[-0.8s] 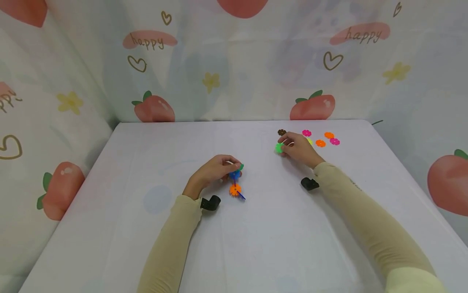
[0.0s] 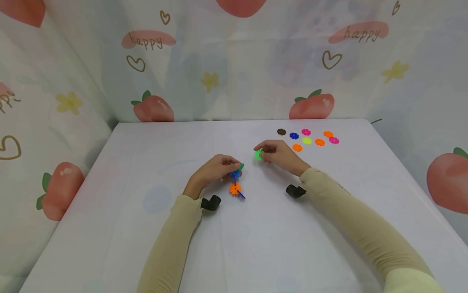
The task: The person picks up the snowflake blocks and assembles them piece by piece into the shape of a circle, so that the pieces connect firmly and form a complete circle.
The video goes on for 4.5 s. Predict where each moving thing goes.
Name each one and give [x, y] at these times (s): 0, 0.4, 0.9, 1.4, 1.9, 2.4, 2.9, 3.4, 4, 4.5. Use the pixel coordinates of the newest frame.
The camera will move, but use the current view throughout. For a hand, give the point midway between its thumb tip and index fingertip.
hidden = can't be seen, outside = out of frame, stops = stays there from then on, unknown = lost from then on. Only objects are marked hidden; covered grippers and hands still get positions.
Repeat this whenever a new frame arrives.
light green snowflake block: [258, 155] [251, 161] [247, 164] [246, 165] [244, 166] [243, 167] [245, 168] [240, 164] stops
right hand: [266, 152] [259, 158] [256, 161] [254, 163] [252, 163] [252, 166] [252, 161] [272, 141] [300, 138] [306, 147]

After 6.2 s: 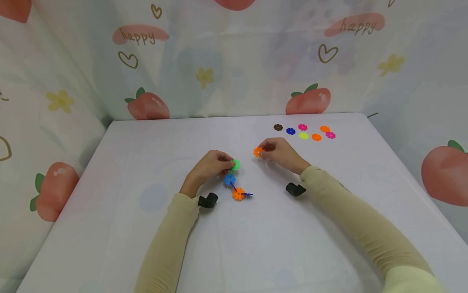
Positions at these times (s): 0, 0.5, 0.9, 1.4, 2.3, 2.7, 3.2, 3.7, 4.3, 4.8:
light green snowflake block: [235, 164] [236, 164] [237, 164] [237, 166] [233, 171] stops
orange snowflake block: [258, 151] [251, 156] [246, 163] [245, 162] [239, 164] stops
brown snowflake block: [278, 127] [278, 127] [278, 127] [278, 127] [278, 127] [278, 127] [278, 127] [277, 128] [277, 128] [270, 137]
right hand: [267, 153] [260, 159] [254, 166] [253, 165] [254, 151] [266, 131] [280, 122] [284, 130] [282, 130] [277, 135]

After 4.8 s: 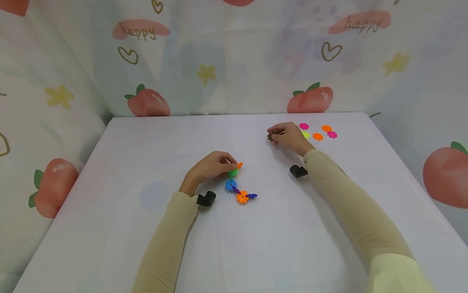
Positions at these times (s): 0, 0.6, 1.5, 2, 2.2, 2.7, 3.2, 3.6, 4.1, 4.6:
chain of interlocked snowflake blocks: [235, 190] [236, 190] [236, 190] [236, 190] [236, 190] [236, 191] [234, 192] [232, 194] [228, 197] [232, 197]
brown snowflake block: [271, 136] [261, 149] [250, 162] [248, 162] [247, 162] [246, 163] [245, 164] [244, 165] [240, 169] [240, 165]
right hand: [278, 134] [267, 146] [256, 161] [256, 161] [255, 161] [253, 161] [251, 162] [252, 156] [271, 134] [293, 127]

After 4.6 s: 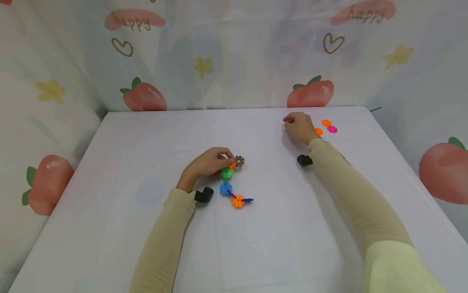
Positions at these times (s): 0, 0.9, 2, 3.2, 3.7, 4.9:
dark blue snowflake block: [293, 124] [292, 124] [284, 126] [253, 144] [248, 155] [244, 162]
right hand: [293, 123] [300, 124] [293, 125] [262, 142] [257, 155] [255, 162]

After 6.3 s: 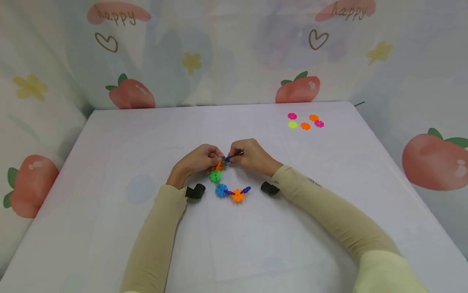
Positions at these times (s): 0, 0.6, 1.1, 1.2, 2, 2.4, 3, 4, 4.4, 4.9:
neon yellow snowflake block: [292, 125] [292, 125] [292, 125] [292, 125] [292, 125] [292, 124] [294, 123] [271, 127] [259, 131] [248, 139]
right hand: [238, 160] [247, 143] [271, 119] [275, 117] [298, 118] [302, 125] [302, 124] [279, 124] [266, 129] [256, 136]

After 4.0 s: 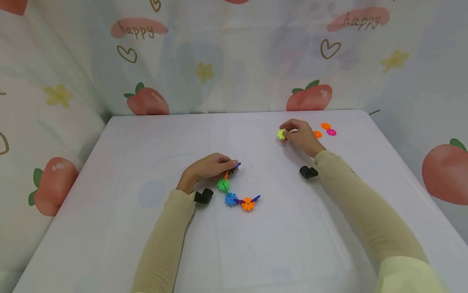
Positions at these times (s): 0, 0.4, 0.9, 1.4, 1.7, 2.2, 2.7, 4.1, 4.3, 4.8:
light green snowflake block: [223, 185] [223, 185] [224, 186] [224, 185] [224, 186] [223, 187] [223, 188] [220, 201] stops
orange snowflake block: [226, 175] [226, 176] [226, 176] [226, 176] [226, 176] [226, 177] [224, 179] [218, 191] stops
brown snowflake block: [232, 171] [232, 171] [232, 171] [231, 171] [230, 172] hidden hidden [217, 185] [217, 187] [215, 189]
dark blue snowflake block: [237, 165] [236, 165] [237, 165] [237, 165] [237, 165] [236, 167] [235, 168] [222, 177] stops
neon yellow snowflake block: [282, 134] [269, 138] [258, 146] [248, 156] [246, 160] [244, 163] [241, 164] [229, 171] [228, 172] [225, 173]
left hand: [244, 169] [244, 168] [244, 169] [245, 169] [245, 169] [244, 170] [243, 171] [233, 174] stops
right hand: [290, 131] [277, 136] [266, 143] [257, 154] [253, 158] [251, 160] [247, 163] [304, 117] [311, 116] [310, 122]

